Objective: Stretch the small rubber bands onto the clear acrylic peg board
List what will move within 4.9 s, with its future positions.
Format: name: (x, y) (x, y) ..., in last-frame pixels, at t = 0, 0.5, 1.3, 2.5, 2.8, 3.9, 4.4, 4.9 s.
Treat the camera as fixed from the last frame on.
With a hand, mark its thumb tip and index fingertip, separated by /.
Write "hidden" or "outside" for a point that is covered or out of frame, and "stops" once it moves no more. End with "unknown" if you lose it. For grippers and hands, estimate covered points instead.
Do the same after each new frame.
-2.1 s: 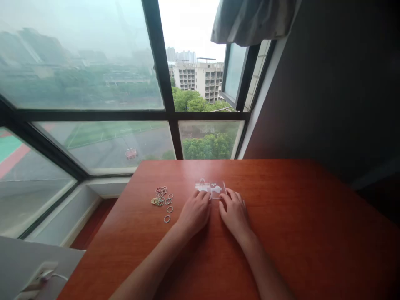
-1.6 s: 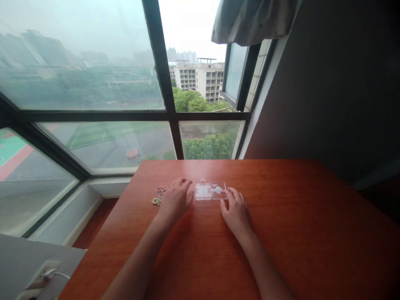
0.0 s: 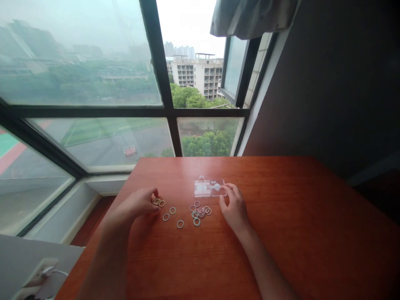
pile of small rubber bands: (199, 212) (199, 212) (200, 214) (205, 217) (205, 218) (207, 210) stops
small bunch of yellow rubber bands: (158, 203) (190, 213) (196, 211) hidden hidden hidden hidden hidden
left hand: (156, 209)/(159, 202) (186, 214)/(188, 215) (185, 219)/(187, 216) (197, 211)/(198, 213) (196, 211)/(196, 215) (198, 207)/(198, 207) (194, 201)/(196, 201) (191, 201)/(189, 206)
right hand: (224, 197)/(220, 188) (223, 197)/(218, 189) (212, 206)/(207, 202) (216, 207)/(211, 206) (215, 210)/(210, 207) (220, 203)/(216, 203) (219, 202)/(215, 199) (218, 203)/(213, 201)

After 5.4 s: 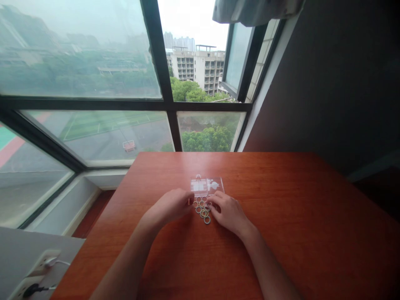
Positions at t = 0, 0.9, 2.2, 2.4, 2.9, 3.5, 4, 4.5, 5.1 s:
left hand: (190, 204)/(189, 208) (190, 207)/(187, 210) (185, 195)/(181, 199) (185, 195)/(182, 198) (186, 195)/(182, 198) (186, 194)/(182, 198) (187, 194)/(183, 198) (184, 196)/(181, 200) (189, 191)/(189, 194)
right hand: (211, 205)/(206, 204) (214, 205)/(214, 207) (219, 200)/(220, 204) (218, 199)/(219, 203) (219, 200)/(220, 204) (219, 200)/(219, 204) (219, 200)/(219, 204) (214, 203)/(213, 205) (210, 204)/(209, 207)

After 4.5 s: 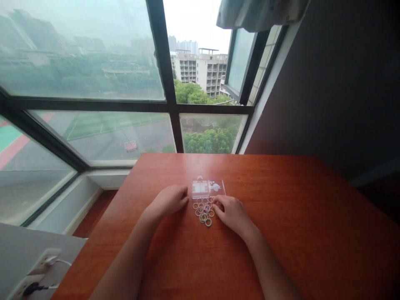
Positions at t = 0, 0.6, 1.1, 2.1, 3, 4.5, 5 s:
pink rubber band: hidden (208, 205) (208, 198) (195, 183) hidden hidden hidden
pink rubber band: hidden hidden hidden (208, 205) (211, 197) (195, 184) hidden
left hand: (186, 198)/(182, 202) (191, 192)/(190, 195) (204, 197)/(204, 199) (193, 184)/(195, 184) (205, 197)/(206, 200) (193, 184)/(195, 184) (200, 190)/(204, 190)

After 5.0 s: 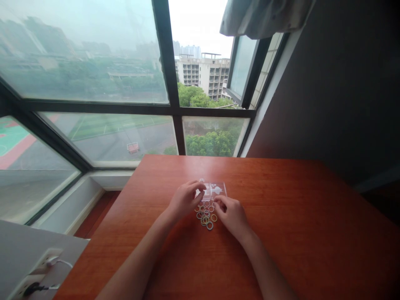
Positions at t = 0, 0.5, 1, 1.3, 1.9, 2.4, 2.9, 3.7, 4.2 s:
pink rubber band: (212, 201) (212, 198) (197, 184) (197, 184) hidden hidden hidden hidden hidden
pink rubber band: hidden hidden hidden hidden (216, 206) (213, 199) (201, 186) (198, 185) hidden
left hand: (202, 193)/(206, 193) (206, 200)/(208, 203) (194, 185)/(195, 186) (195, 184)/(196, 184) (194, 186)/(196, 187) (211, 201)/(211, 204) (201, 189)/(201, 191) (195, 185)/(196, 186) (196, 187)/(199, 188)
right hand: (217, 204)/(213, 204) (217, 202)/(213, 202) (221, 202)/(218, 203) (219, 203)/(219, 206) (219, 206)/(219, 209) (217, 200)/(216, 202) (215, 203)/(215, 205) (214, 208)/(213, 208) (217, 209)/(216, 212)

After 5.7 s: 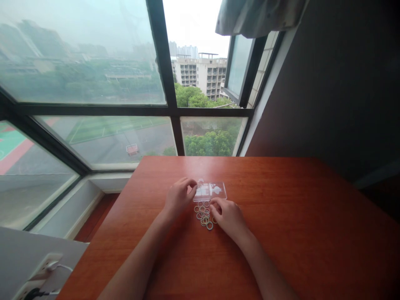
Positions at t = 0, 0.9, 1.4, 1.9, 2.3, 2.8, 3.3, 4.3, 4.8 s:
pink rubber band: hidden (208, 209) (210, 205) (211, 205) (210, 204) (197, 185) hidden hidden hidden
left hand: (196, 188)/(197, 189) (195, 189)/(197, 190) (201, 214)/(202, 219) (202, 212)/(203, 216) (203, 210)/(204, 214) (194, 187)/(196, 186) (195, 200)/(196, 203) (194, 208)/(197, 212) (201, 208)/(201, 210)

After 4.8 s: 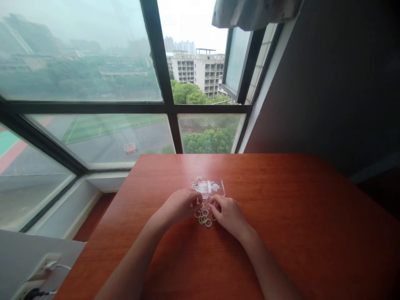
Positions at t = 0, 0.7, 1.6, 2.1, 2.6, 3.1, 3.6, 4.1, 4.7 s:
pink rubber band: hidden hidden hidden hidden (206, 207) (208, 198) (202, 184) hidden hidden
left hand: (199, 205)/(199, 207) (197, 187)/(199, 187) (197, 206)/(199, 208) (199, 184)/(199, 183) (199, 195)/(201, 198) (205, 200)/(206, 203) (200, 186)/(200, 187) (193, 193)/(195, 195) (198, 206)/(198, 209)
right hand: (211, 206)/(211, 207) (212, 203)/(209, 204) (209, 207)/(204, 206) (209, 208)/(207, 210) (210, 208)/(209, 210) (211, 204)/(209, 205) (209, 205)/(208, 208) (208, 208)/(201, 205) (208, 208)/(207, 213)

